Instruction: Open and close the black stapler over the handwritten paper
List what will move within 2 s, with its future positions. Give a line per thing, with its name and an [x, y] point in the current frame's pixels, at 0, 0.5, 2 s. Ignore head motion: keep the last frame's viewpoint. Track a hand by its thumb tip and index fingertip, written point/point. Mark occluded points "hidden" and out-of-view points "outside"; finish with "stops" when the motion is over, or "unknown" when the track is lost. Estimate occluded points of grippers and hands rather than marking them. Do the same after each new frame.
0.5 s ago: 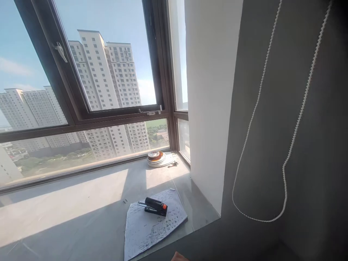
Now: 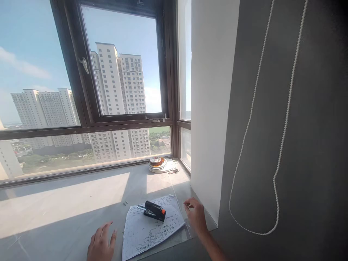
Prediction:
small strip of staples: [190, 207] hidden [175, 190]
left hand: [115, 232]/[114, 225] [112, 234]/[108, 227] [117, 213]/[121, 214]
right hand: [185, 203]/[182, 205] [179, 192]/[175, 195] [169, 211]/[165, 214]

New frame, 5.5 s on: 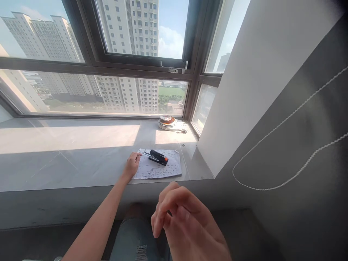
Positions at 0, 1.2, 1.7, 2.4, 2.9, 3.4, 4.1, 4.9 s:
left hand: [140, 156]/[143, 156] [141, 156]/[143, 156] [141, 157]/[144, 156] [141, 157]/[143, 156] [145, 160]/[146, 160] [145, 159]/[146, 159] [146, 160]/[147, 159] [141, 160]/[139, 157]

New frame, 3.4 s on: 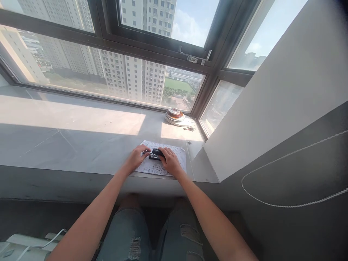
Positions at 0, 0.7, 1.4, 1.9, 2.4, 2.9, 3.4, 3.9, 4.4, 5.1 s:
black stapler with orange button: [157, 154] [158, 154] [157, 153] [157, 153] [157, 156] [195, 159] [189, 157] [183, 157] [196, 158] [172, 151]
left hand: [150, 152]/[151, 152] [151, 153]/[152, 152] [146, 152]/[143, 149] [154, 161]/[153, 149] [147, 155]/[148, 149] stops
right hand: [160, 156]/[157, 149] [160, 155]/[158, 148] [160, 155]/[158, 148] [160, 155]/[158, 149] [159, 156]/[158, 150] [197, 159]/[195, 152] [185, 158]/[184, 154] [182, 148]/[181, 155] [179, 149]/[179, 153] [174, 155]/[176, 153]

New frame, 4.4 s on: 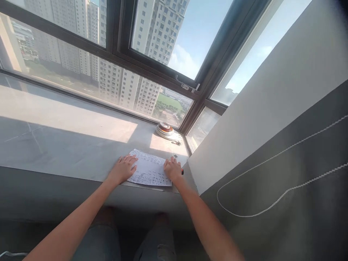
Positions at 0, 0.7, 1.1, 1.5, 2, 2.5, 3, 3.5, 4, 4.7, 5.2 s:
black stapler with orange button: [181, 171] [159, 162] [167, 167] [153, 164] stops
handwritten white paper: [149, 170] [147, 171] [170, 170] [170, 170] [144, 167] [102, 161] [127, 167] [149, 171] stops
left hand: [135, 166]/[139, 160] [136, 165]/[138, 159] [105, 161]/[107, 155] [97, 158]/[101, 153] [95, 155]/[95, 151] [72, 142]/[78, 140] [83, 145]/[88, 147] [97, 157]/[97, 156] [98, 157]/[98, 155] [137, 162]/[140, 159] [134, 167]/[141, 164]
right hand: [167, 161]/[166, 165] [161, 166]/[163, 164] [167, 169]/[168, 168] [183, 159]/[179, 158] [155, 156]/[153, 151] [123, 150]/[120, 144] [144, 156]/[142, 149] [162, 161]/[160, 158] [164, 159]/[162, 159] [156, 172]/[156, 164] [159, 172]/[157, 164]

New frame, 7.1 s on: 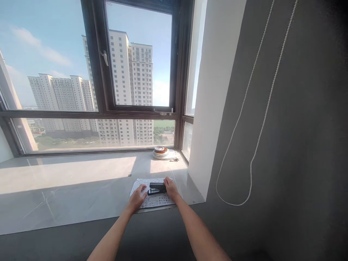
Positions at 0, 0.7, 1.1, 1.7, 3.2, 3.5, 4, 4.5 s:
right hand: [164, 179]/[166, 185] [165, 182]/[163, 184] [166, 182]/[163, 185] [166, 181]/[163, 183] [161, 196]/[158, 192] [165, 193]/[159, 191] [164, 193]/[157, 192] [163, 194]/[157, 193]

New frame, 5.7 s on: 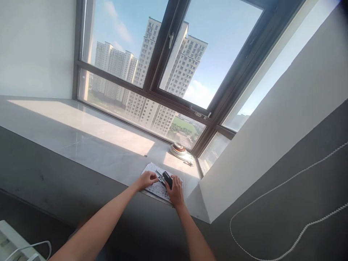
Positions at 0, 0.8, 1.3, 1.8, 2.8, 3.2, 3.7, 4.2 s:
left hand: [160, 180]/[156, 182] [161, 182]/[154, 185] [160, 179]/[154, 185] [159, 179]/[155, 183] [144, 158]/[146, 160] [152, 160]/[150, 161] [153, 168]/[153, 169] [154, 173]/[153, 172]
right hand: [167, 182]/[169, 178] [168, 183]/[167, 183] [192, 182]/[191, 182] [192, 191]/[188, 189] [191, 193]/[188, 190] [191, 193]/[188, 189] [191, 191]/[188, 190] [169, 188]/[171, 180]

